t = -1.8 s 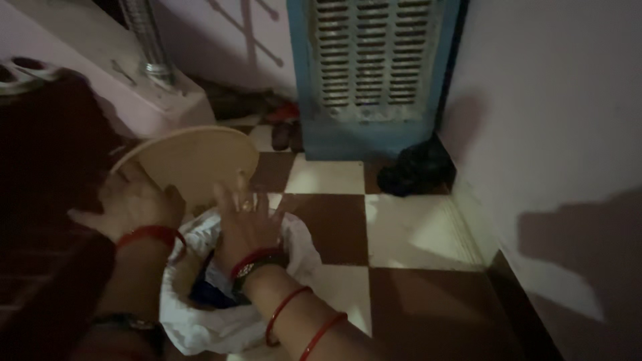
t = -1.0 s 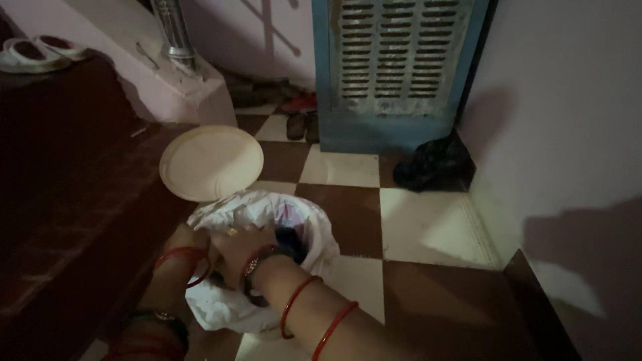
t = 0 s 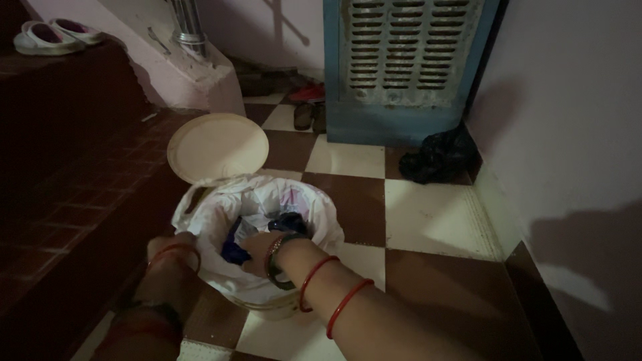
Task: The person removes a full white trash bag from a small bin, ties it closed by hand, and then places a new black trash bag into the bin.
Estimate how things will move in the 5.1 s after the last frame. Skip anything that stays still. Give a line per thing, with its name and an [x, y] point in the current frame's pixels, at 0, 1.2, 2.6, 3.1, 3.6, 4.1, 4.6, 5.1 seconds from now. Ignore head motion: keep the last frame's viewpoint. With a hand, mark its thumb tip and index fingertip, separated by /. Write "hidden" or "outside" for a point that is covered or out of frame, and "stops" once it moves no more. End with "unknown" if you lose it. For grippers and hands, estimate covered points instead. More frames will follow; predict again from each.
white plastic trash bag: [259, 239] [273, 236] [269, 234] [266, 240] [275, 238] [287, 225] [285, 227] [288, 223]
left hand: [188, 237]/[181, 242] [257, 231]/[259, 214] [278, 264]/[272, 231] [259, 251]/[270, 236] [259, 245]/[267, 229] [256, 244]/[268, 236] [266, 270]/[250, 278] [281, 257]/[286, 274]
right hand: [244, 270]/[249, 258] [238, 277]/[238, 270] [305, 234]/[313, 232] [298, 190]/[304, 180] [268, 204]/[271, 192] [276, 259]/[283, 200] [286, 248]/[293, 209] [293, 237]/[297, 215]

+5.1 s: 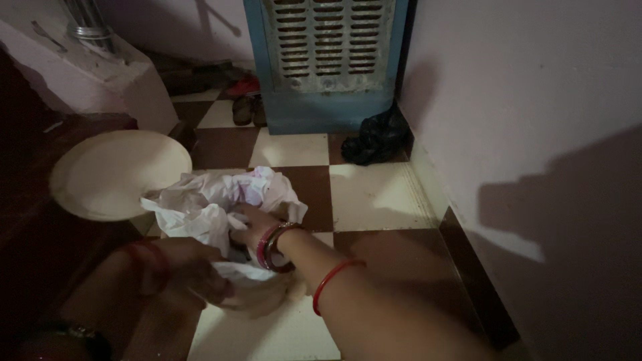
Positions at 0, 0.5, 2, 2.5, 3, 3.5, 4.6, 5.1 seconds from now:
white plastic trash bag: [227, 219] [225, 211] [216, 228] [223, 228] [221, 238] [233, 237] [222, 240] [221, 230]
left hand: [221, 255]/[229, 271] [214, 193]/[226, 212] [215, 210]/[214, 179] [212, 209]/[225, 206] [204, 219]/[217, 217] [216, 220]/[229, 211] [206, 221]/[217, 210] [197, 199]/[179, 172]
right hand: [233, 233]/[237, 210] [218, 230]/[227, 203] [193, 184]/[195, 171] [249, 194]/[280, 176] [262, 189]/[278, 205] [252, 194]/[258, 198] [250, 219]/[258, 210] [224, 193]/[227, 185]

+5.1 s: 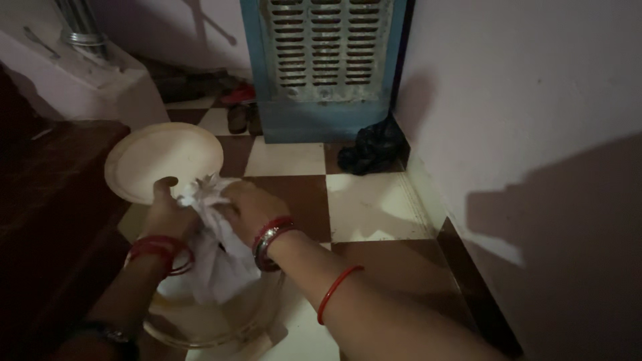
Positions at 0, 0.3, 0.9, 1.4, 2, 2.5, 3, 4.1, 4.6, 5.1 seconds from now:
white plastic trash bag: [216, 241] [216, 251] [207, 232] [202, 254] [191, 250] [192, 246] [197, 243] [318, 193] [312, 194] [253, 199]
beige bin with hinged lid: [209, 279] [209, 279] [209, 279] [209, 279] [209, 279] [209, 279] [212, 273] [323, 235] [317, 238] [271, 251]
left hand: [191, 209]/[173, 181] [198, 212]/[197, 194] [188, 199]/[184, 166] [188, 210]/[187, 172] [190, 187]/[200, 171] [160, 186]/[138, 181] [158, 242]/[134, 254] [269, 215]/[263, 202] [268, 229]/[262, 221] [217, 237]/[211, 245]
right hand: [220, 204]/[223, 196] [212, 209]/[212, 195] [245, 151]/[234, 155] [199, 198]/[194, 192] [167, 254]/[198, 157] [197, 201]/[204, 193] [191, 213]/[195, 197] [313, 180]/[309, 151] [304, 181]/[299, 153] [248, 187]/[235, 160]

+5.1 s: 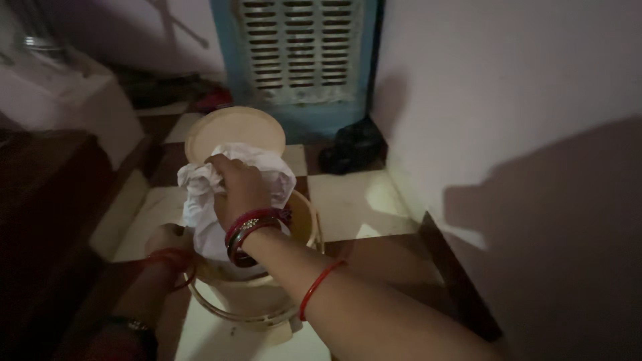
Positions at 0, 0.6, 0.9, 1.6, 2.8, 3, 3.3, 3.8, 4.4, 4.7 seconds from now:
white plastic trash bag: [231, 203] [152, 219] [137, 219] [144, 185] [289, 173] [284, 181] [287, 170] [272, 139] [265, 140] [245, 133]
beige bin with hinged lid: [253, 256] [185, 281] [170, 292] [115, 179] stops
left hand: [195, 244]/[190, 254] [106, 273]/[101, 282] [86, 274]/[81, 283] [87, 219]/[74, 194] [276, 157]/[247, 106] [263, 148]/[242, 120] [258, 128]/[243, 106] [255, 103]/[249, 81] [254, 107]/[251, 92] [235, 103]/[224, 81]
right hand: [224, 191]/[209, 163] [169, 188]/[150, 152] [157, 176]/[141, 142] [168, 133]/[157, 98] [259, 117]/[264, 97] [261, 119]/[269, 108] [268, 118]/[280, 91] [274, 102]/[281, 96] [259, 104]/[260, 102] [249, 97]/[240, 51]

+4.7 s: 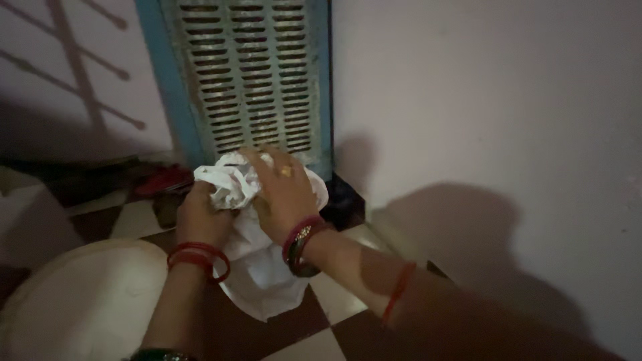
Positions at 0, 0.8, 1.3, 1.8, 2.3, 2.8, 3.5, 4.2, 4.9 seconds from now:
white plastic trash bag: [257, 236] [225, 232] [228, 220] [231, 203] [230, 207] [237, 210] [237, 223] [229, 216] [232, 214]
left hand: [236, 203]/[219, 181] [193, 203]/[185, 184] [200, 202]/[185, 188] [214, 190]/[198, 176] [207, 194]/[194, 177] [216, 190]/[206, 182] [214, 206]/[199, 203] [216, 213]/[201, 208] [218, 211]/[203, 201]
right hand: [260, 199]/[248, 157] [210, 210]/[211, 194] [220, 201]/[214, 182] [229, 199]/[226, 173] [231, 211]/[227, 189] [245, 221]/[237, 201] [252, 237]/[253, 222] [250, 244]/[247, 207] [249, 240]/[252, 198]

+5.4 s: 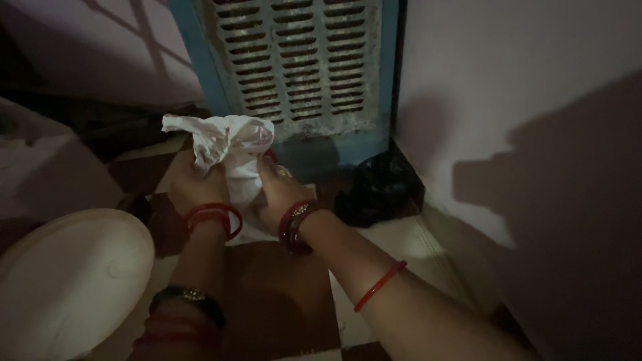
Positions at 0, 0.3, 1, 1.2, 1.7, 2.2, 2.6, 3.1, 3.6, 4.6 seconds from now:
white plastic trash bag: [237, 176] [226, 175] [247, 167] [254, 179] [278, 170] [283, 174] [264, 166] [228, 187] [213, 187] hidden
black plastic trash bag: [377, 190] [377, 190] [377, 190] [377, 190] [377, 190] [377, 190] [377, 190] [377, 190] [377, 190] [388, 167]
left hand: [216, 163]/[203, 150] [210, 157]/[195, 147] [220, 169]/[204, 155] [223, 176]/[209, 163] [232, 167]/[218, 158] [240, 175]/[229, 159] [227, 168]/[222, 155] [209, 170]/[188, 147] [277, 178]/[270, 158] [384, 202]/[386, 182]
right hand: [254, 210]/[259, 161] [255, 204]/[254, 158] [265, 203]/[264, 162] [274, 205]/[269, 171] [270, 208]/[273, 173] [276, 208]/[280, 186] [266, 210]/[266, 174] [266, 212]/[266, 177] [296, 208]/[297, 178] [398, 208]/[401, 174]

